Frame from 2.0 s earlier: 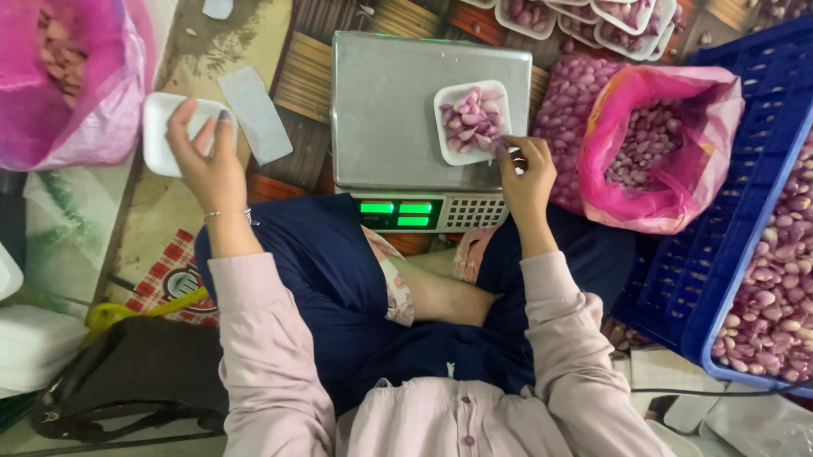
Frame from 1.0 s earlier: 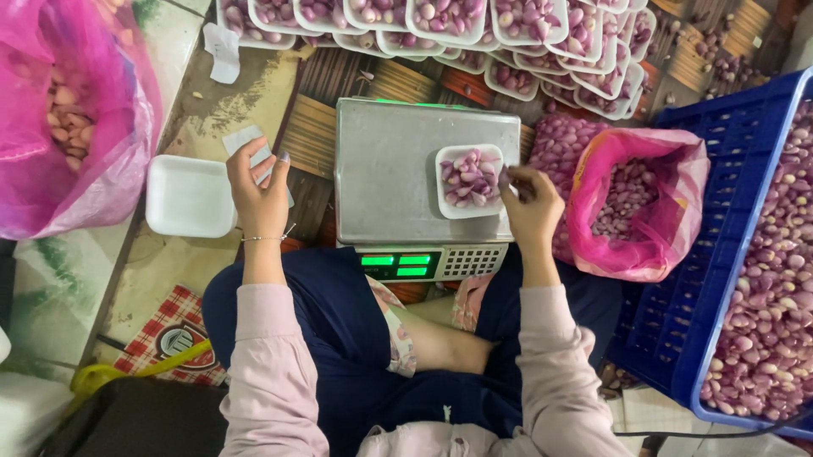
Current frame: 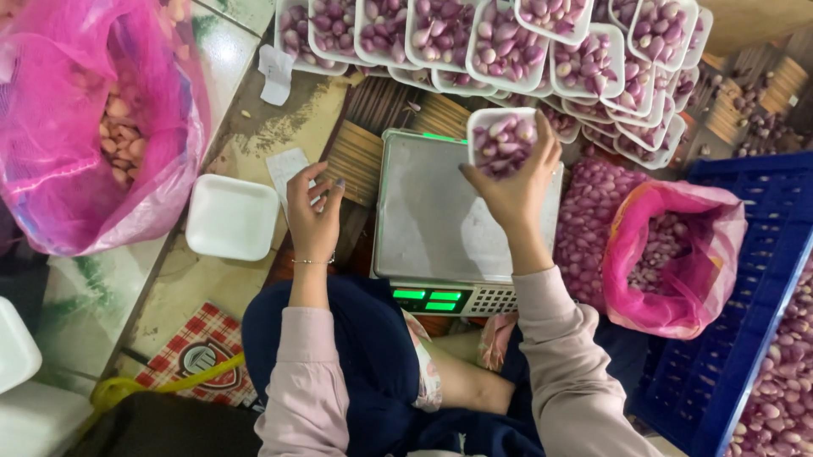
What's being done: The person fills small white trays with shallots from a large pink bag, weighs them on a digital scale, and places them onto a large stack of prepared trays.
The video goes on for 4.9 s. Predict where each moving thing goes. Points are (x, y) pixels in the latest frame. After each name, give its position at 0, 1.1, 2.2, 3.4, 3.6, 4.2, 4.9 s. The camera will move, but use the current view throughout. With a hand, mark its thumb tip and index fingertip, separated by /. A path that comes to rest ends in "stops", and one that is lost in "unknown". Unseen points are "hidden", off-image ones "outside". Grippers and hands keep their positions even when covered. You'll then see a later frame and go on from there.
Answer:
white foam tray: (503, 142) outside hidden hidden hidden hidden hidden
white foam tray: (232, 217) (232, 217) (242, 214) (506, 212) stops
handful of shallots: hidden hidden hidden hidden hidden (706, 251) (499, 222)
left hand: (341, 180)/(326, 166) (347, 179)/(339, 162) (292, 213)/(194, 181) (513, 250)/(504, 183) (458, 258)/(446, 193) (443, 246)/(422, 200) (490, 237)/(501, 173)
right hand: (462, 171)/(540, 115) (551, 25)/outside (632, 264)/(636, 256) (565, 251)/(573, 225) (561, 251)/(569, 228) (714, 246)/(729, 238) (495, 223)/(503, 206)

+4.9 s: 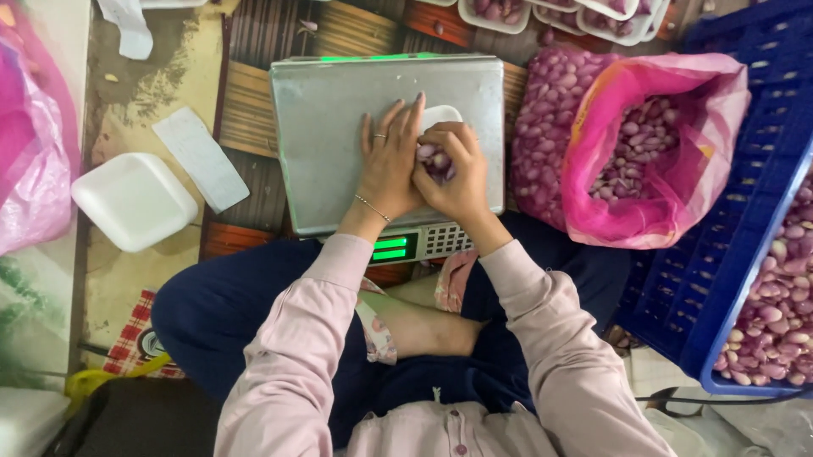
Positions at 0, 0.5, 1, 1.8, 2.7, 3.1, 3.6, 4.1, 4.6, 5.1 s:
white foam tray: (441, 142) (437, 148) (427, 156) stops
left hand: (434, 175)/(419, 97) (454, 200)/(434, 107) (201, 200)/(145, 178) (235, 176)/(212, 163) (240, 179)/(218, 170) (243, 179)/(223, 169) (249, 178)/(229, 167) stops
right hand: (420, 161)/(420, 139) (498, 118)/(473, 116) (542, 183)/(555, 193) (602, 157)/(602, 145) (603, 174)/(603, 165) (631, 160)/(644, 153) (490, 155)/(495, 138) (455, 170)/(466, 130) (497, 154)/(495, 124) (397, 168)/(451, 108)

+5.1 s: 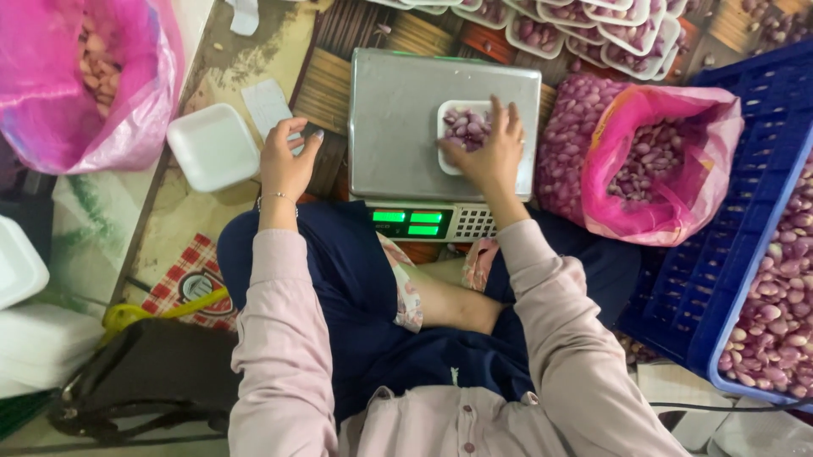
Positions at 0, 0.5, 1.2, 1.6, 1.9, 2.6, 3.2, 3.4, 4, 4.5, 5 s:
white foam tray: (470, 136) (497, 97) outside outside outside outside outside outside outside outside hidden
white foam tray: (213, 147) (213, 147) (213, 147) (213, 147) (208, 144) (198, 142) (392, 111) (467, 122) (486, 129) (486, 129) (479, 127)
handful of shallots: (467, 131) (492, 95) outside outside outside outside outside outside outside hidden hidden
handful of shallots: hidden hidden hidden hidden hidden hidden hidden hidden hidden (679, 164) (476, 136)
left hand: (323, 134)/(306, 123) (324, 126)/(308, 117) (325, 123)/(317, 115) (325, 124)/(316, 116) (248, 108)/(212, 108) (235, 121)/(160, 163) (424, 141)/(355, 94) (488, 156)/(440, 99) (389, 163)/(356, 111) (447, 163)/(433, 109) (476, 187)/(473, 95)
right hand: (442, 146)/(496, 98) (462, 119)/(511, 63) outside outside (692, 96)/(712, 79) (562, 184)/(596, 136) (549, 186)/(560, 151) (551, 182)/(553, 161) (570, 176)/(573, 160) (685, 145)/(700, 153) (469, 141)/(474, 125)

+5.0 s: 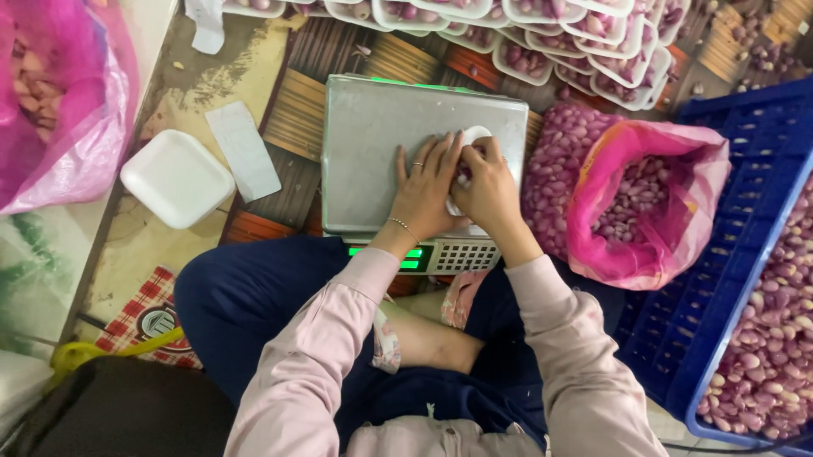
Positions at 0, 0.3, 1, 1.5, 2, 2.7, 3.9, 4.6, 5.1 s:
white foam tray: (467, 168) (468, 168) (470, 174) (470, 174) (470, 174) (470, 174) (468, 175) (460, 143) outside
handful of shallots: (464, 175) (468, 181) (470, 175) (470, 175) (470, 175) (470, 175) (464, 165) (462, 144) outside
left hand: (463, 226)/(462, 135) (470, 217)/(459, 136) (301, 187)/(246, 147) (257, 186)/(240, 163) (261, 180)/(241, 160) (274, 182)/(259, 165) (281, 182)/(266, 163) (288, 163)/(274, 142) (291, 142)/(282, 124)
right hand: (456, 180)/(462, 165) (464, 186)/(462, 157) (653, 183)/(653, 168) (597, 238)/(590, 219) (532, 176)/(541, 157) (508, 177)/(505, 159) (448, 169)/(461, 148) (431, 180)/(484, 104) outside

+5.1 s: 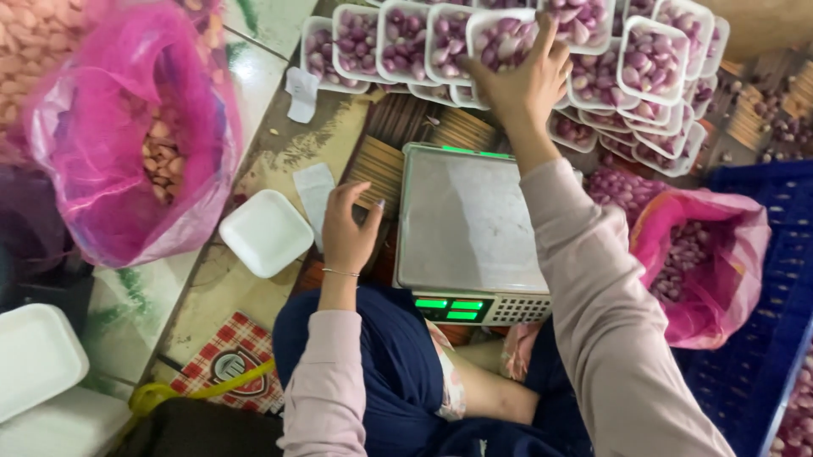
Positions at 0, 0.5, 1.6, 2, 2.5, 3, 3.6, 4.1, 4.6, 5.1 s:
white foam tray: (504, 44) (570, 7) (579, 34) (674, 45) (473, 53) (391, 90) (310, 126) (290, 106) (311, 115) (311, 115)
handful of shallots: (504, 44) (570, 7) (579, 33) (532, 42) (473, 53) (390, 93) (308, 132) (291, 111) (311, 115) (311, 115)
left hand: (377, 202)/(369, 184) (386, 198)/(379, 182) (384, 202)/(375, 184) (384, 197)/(370, 181) (378, 192)/(368, 176) (385, 196)/(370, 179) (404, 210)/(393, 196) (411, 209)/(398, 189) (407, 203)/(393, 184) (343, 176)/(305, 159)
right hand: (462, 59)/(551, 14) (521, 22)/outside (532, 45)/(627, 7) (574, 31)/(655, 13) (456, 88)/(490, 49) unknown

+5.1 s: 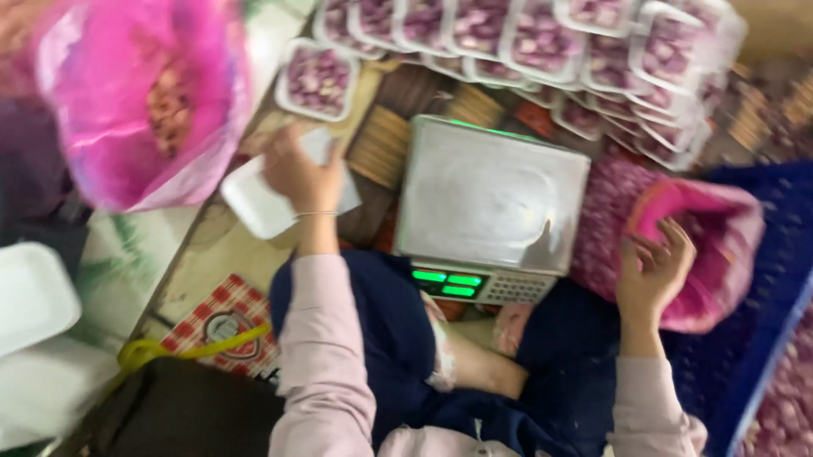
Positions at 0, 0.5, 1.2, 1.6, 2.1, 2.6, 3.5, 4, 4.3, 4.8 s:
white foam tray: (263, 197) (260, 193) (501, 208) (519, 213) (519, 213) (519, 213) (518, 214) (523, 204) (521, 202) (530, 202)
handful of shallots: hidden hidden hidden hidden hidden hidden (645, 227) (509, 206) (517, 215) (536, 210)
left hand: (334, 142)/(296, 122) (297, 173)/(206, 182) (521, 227)/(489, 179) (451, 219)/(428, 177) (316, 205)/(293, 194) (335, 212)/(315, 200) (499, 250)/(503, 167) (506, 257)/(527, 168) (509, 252)/(527, 176) (538, 239)/(540, 170)
right hand: (626, 241)/(661, 226) (687, 377)/(715, 378) (580, 229)/(613, 203) (562, 245)/(575, 218) (573, 247)/(572, 237) (619, 249)/(631, 230) (642, 234)/(673, 221) (499, 225)/(509, 195) (509, 232)/(516, 198) (559, 219)/(555, 205)

